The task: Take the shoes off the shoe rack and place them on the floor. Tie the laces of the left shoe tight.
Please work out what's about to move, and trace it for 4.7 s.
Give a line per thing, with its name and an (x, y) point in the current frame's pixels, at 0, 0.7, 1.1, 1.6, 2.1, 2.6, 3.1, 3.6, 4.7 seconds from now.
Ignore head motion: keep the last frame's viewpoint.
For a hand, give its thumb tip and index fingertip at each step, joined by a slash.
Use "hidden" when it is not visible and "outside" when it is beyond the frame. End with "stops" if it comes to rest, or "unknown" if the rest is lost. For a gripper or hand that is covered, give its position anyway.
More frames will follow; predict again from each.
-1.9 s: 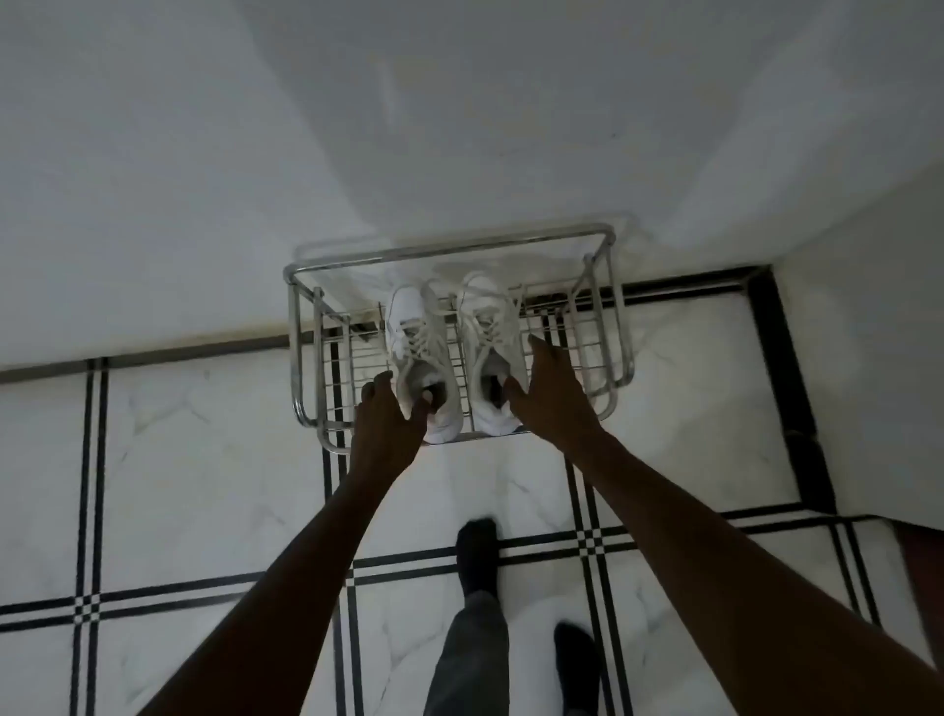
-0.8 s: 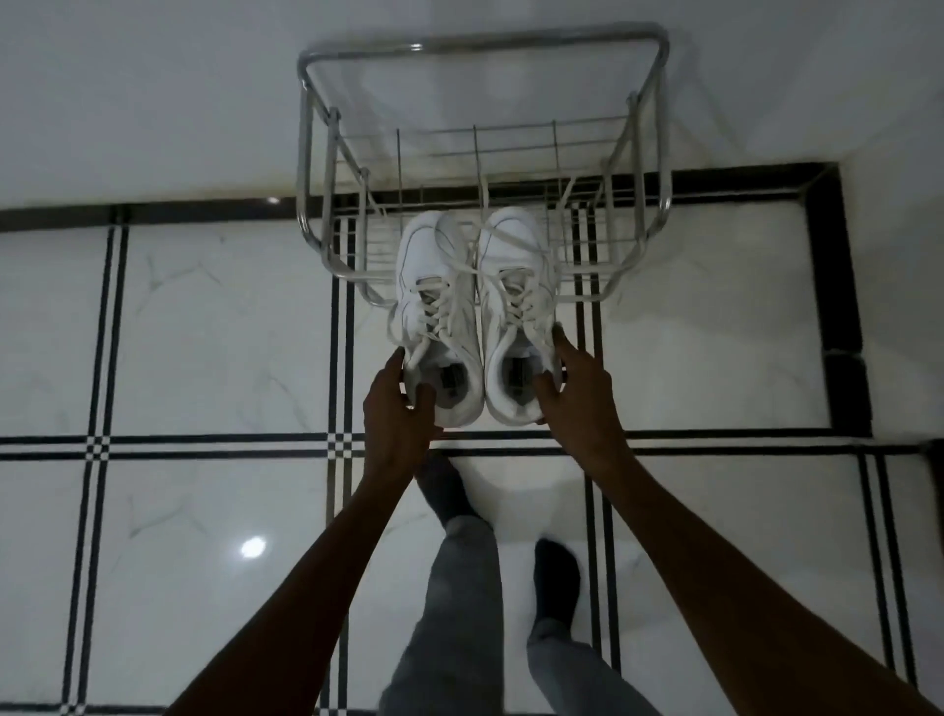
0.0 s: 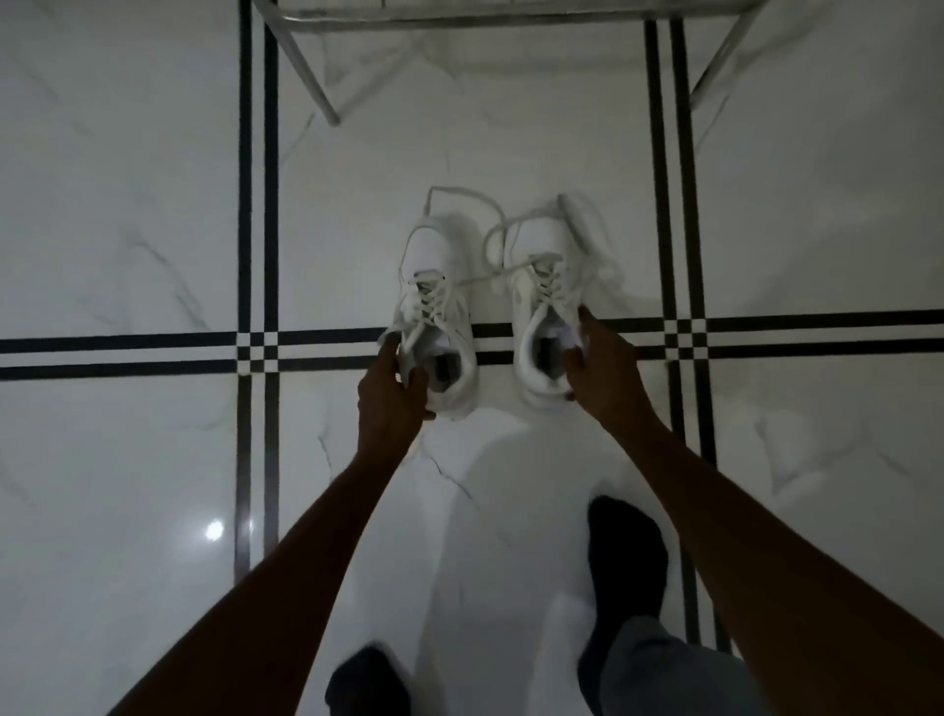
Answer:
white sneaker: (438, 317) (437, 324) (434, 333) (432, 343) (411, 349) (403, 357) (414, 348) (410, 348) (417, 331)
left hand: (417, 369)/(397, 330) (415, 327)/(406, 311) (401, 305)/(392, 309) (397, 307)/(389, 317) (347, 271)/(370, 257) (348, 253)/(366, 242) (386, 282)/(401, 286) (346, 266)/(361, 300) (313, 312)/(310, 314)
right hand: (566, 348)/(574, 312) (441, 308)/(450, 295) (457, 296)/(458, 300) (457, 303)/(460, 307) (412, 273)/(401, 268) (363, 307)/(366, 317) (423, 287)/(417, 278) (415, 280)/(426, 274) (482, 285)/(493, 267)

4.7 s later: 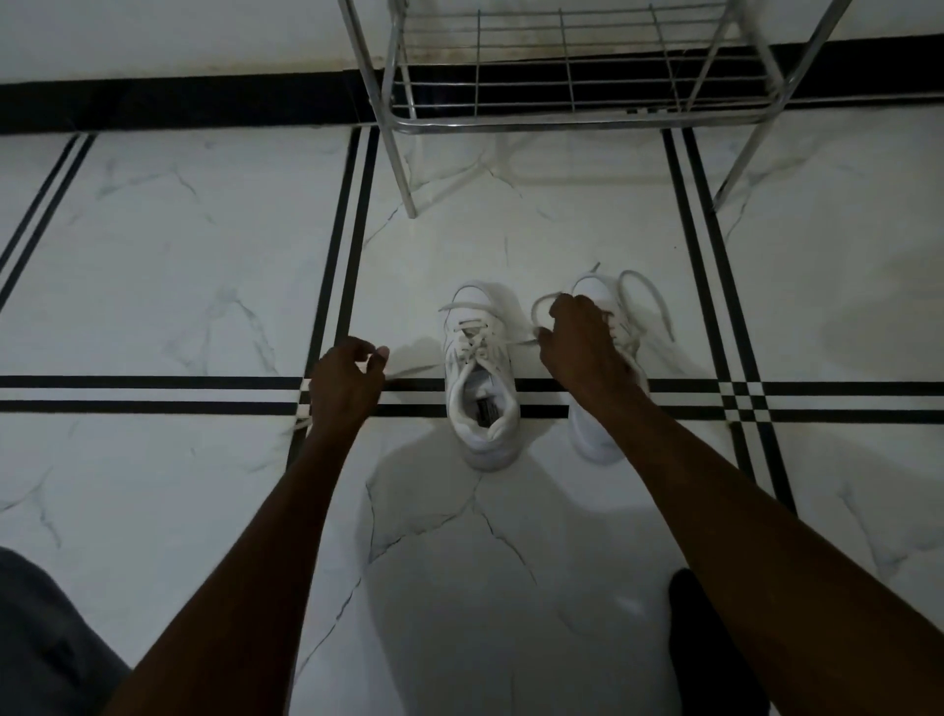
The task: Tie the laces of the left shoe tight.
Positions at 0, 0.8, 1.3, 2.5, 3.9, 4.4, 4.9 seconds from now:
left hand: (386, 349)/(379, 355) (401, 388)/(414, 376) (442, 376)/(445, 368) (425, 306)/(445, 328) (457, 335)/(437, 296) (455, 338)/(459, 305) (425, 364)/(427, 362)
right hand: (544, 333)/(554, 318) (540, 366)/(534, 370) (516, 357)/(511, 366) (511, 298)/(495, 306) (470, 321)/(467, 315) (477, 327)/(477, 325) (527, 343)/(551, 344)

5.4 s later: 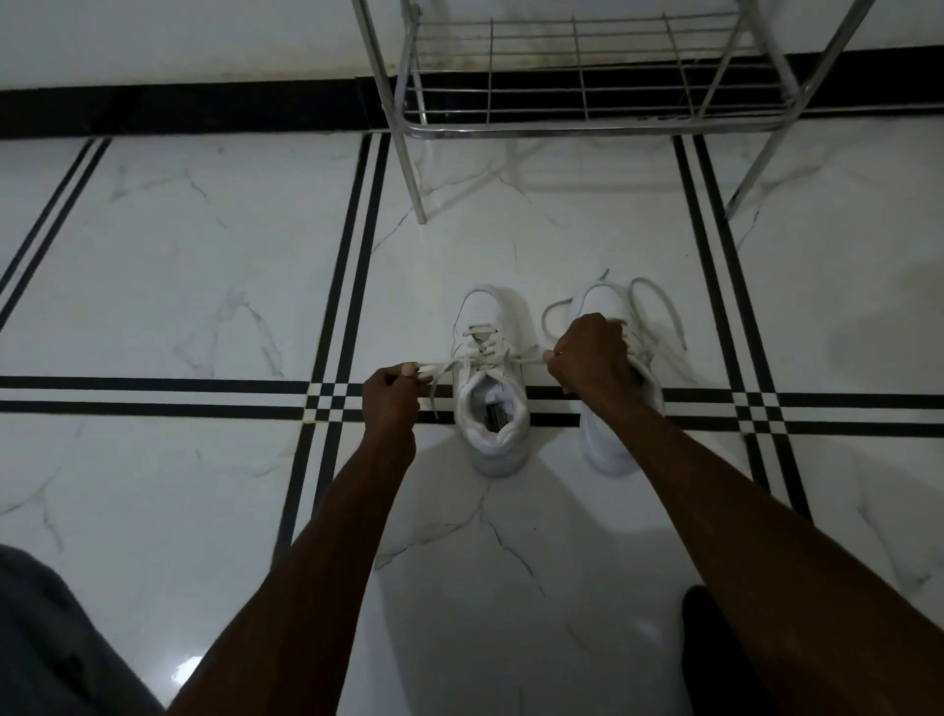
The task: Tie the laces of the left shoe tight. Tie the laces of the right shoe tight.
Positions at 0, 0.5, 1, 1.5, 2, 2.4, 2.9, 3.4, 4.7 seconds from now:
white sneaker: (490, 379) (489, 379) (490, 378) (492, 381) (490, 379) (462, 368) (507, 360) stops
left hand: (408, 374)/(418, 371) (409, 375)/(422, 373) (461, 363)/(465, 357) (436, 399)/(443, 387) (444, 350)/(467, 369) (418, 333)/(428, 351) (613, 343)/(595, 362) (598, 342)/(590, 347) (604, 255)/(615, 272)
right hand: (551, 363)/(566, 358) (561, 359)/(565, 351) (524, 370)/(520, 366) (558, 386)/(548, 384) (505, 361)/(504, 372) (484, 366)/(485, 356) (660, 320)/(663, 351) (629, 353)/(628, 344) (589, 314)/(572, 321)

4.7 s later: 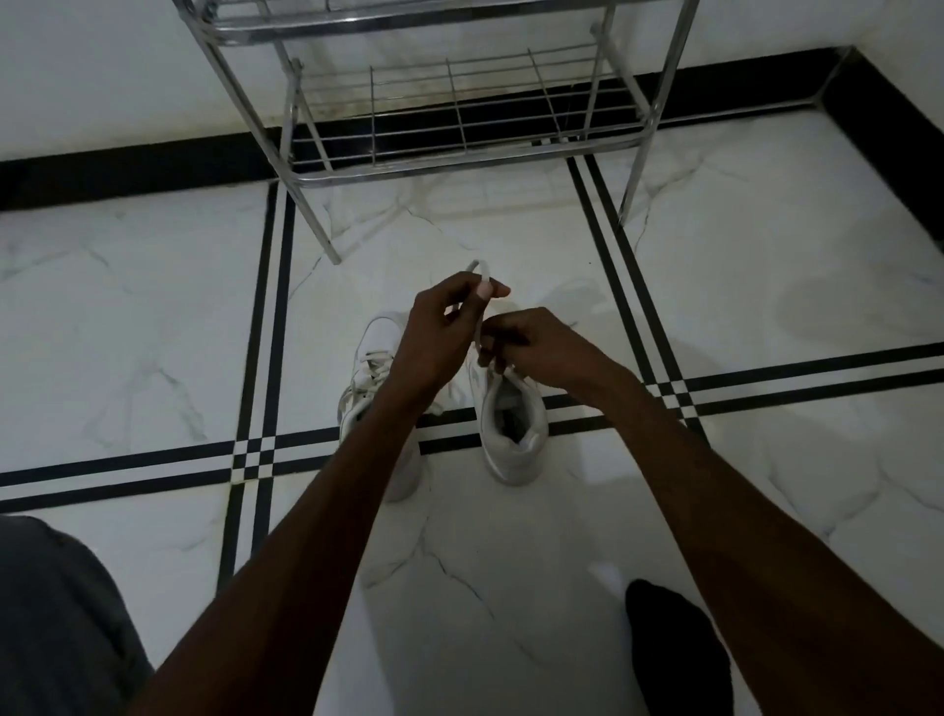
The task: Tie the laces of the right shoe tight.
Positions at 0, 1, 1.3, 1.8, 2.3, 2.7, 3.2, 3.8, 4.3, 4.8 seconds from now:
left hand: (485, 281)/(502, 294) (452, 311)/(467, 344) (388, 279)/(404, 319) (472, 314)/(487, 340) (423, 352)/(407, 371) (477, 379)/(478, 365) (470, 368)/(469, 370) (434, 416)/(452, 376) (453, 360)/(452, 380) (477, 328)/(490, 339)
right hand: (487, 337)/(473, 345) (510, 327)/(517, 316) (503, 327)/(511, 320) (491, 328)/(499, 321) (554, 365)/(582, 388) (534, 373)/(531, 366) (533, 356)/(530, 360) (545, 381)/(542, 379) (548, 334)/(549, 360) (528, 338)/(508, 324)

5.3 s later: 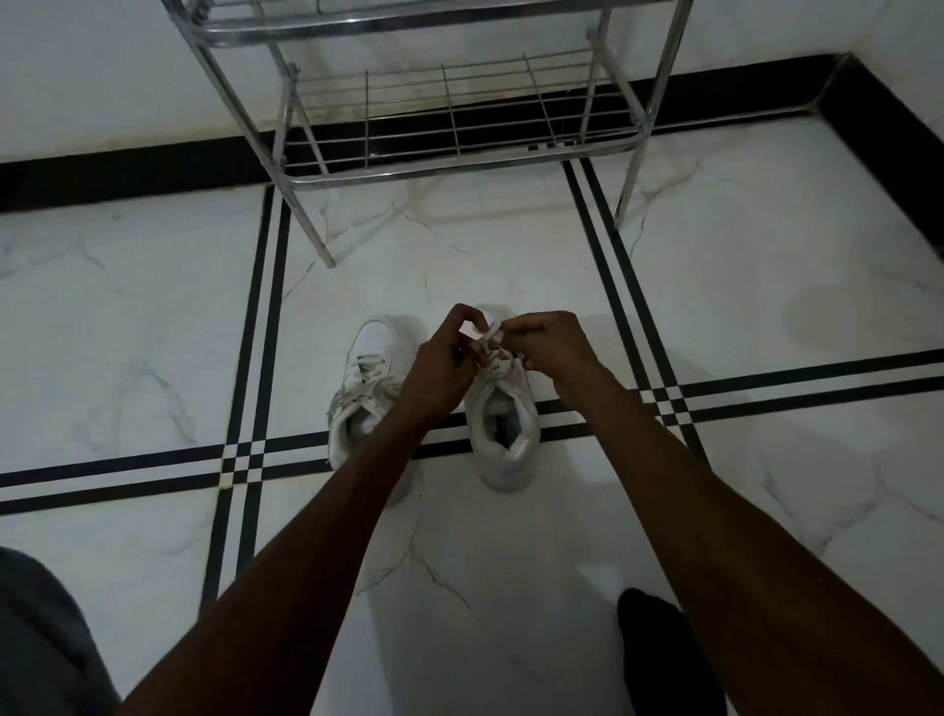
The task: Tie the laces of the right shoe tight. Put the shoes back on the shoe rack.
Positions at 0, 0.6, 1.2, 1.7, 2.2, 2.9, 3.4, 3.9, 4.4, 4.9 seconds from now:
white sneaker: (367, 403) (367, 403) (367, 403) (367, 403) (367, 403) (367, 403) (367, 403) (354, 412) (379, 403) (409, 225)
white sneaker: (500, 399) (499, 398) (497, 399) (496, 397) (496, 396) (496, 398) (496, 398) (472, 394) (462, 392) (503, 309)
left hand: (478, 341)/(485, 330) (473, 350)/(460, 318) (475, 347)/(485, 339) (424, 386)/(425, 381) (435, 380)/(441, 368) (422, 413)/(439, 404) (442, 392)/(447, 376) (363, 384)/(365, 415) (391, 421)/(370, 396) (406, 349)/(388, 320)
right hand: (493, 338)/(494, 331) (499, 350)/(496, 340) (495, 345)/(501, 337) (558, 369)/(579, 383) (546, 382)/(557, 366) (545, 391)/(535, 385) (522, 375)/(528, 377) (483, 420)/(487, 379) (475, 412)/(483, 389) (522, 344)/(530, 301)

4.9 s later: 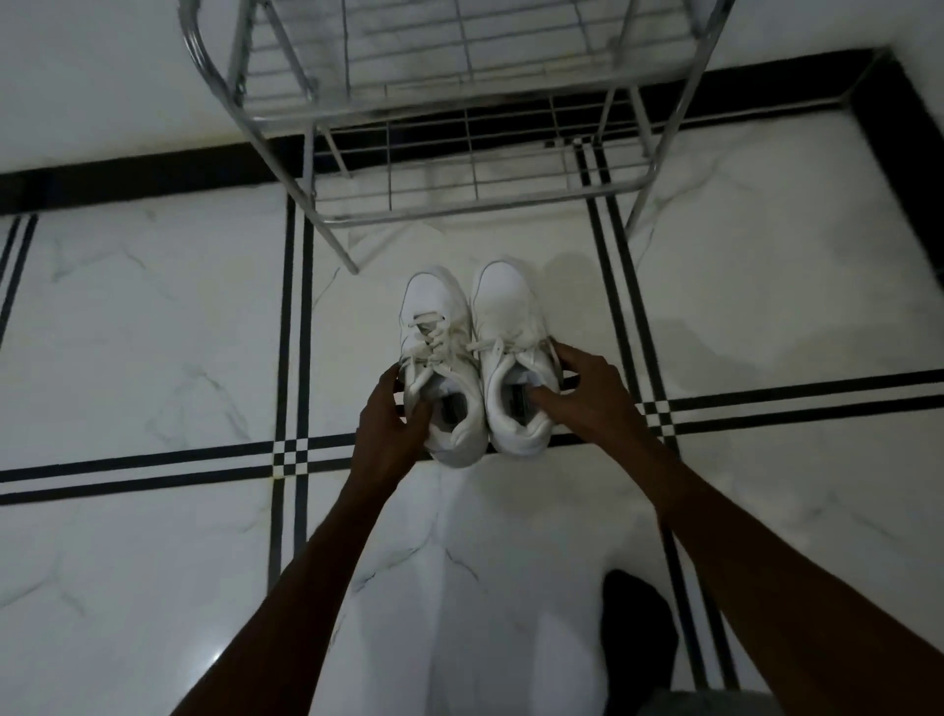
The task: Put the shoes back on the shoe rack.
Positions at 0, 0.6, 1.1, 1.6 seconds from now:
white sneaker: (440, 365) outside outside outside
white sneaker: (513, 356) outside outside outside
left hand: (431, 400)/(415, 364) outside outside outside
right hand: (528, 391)/(537, 346) outside outside outside

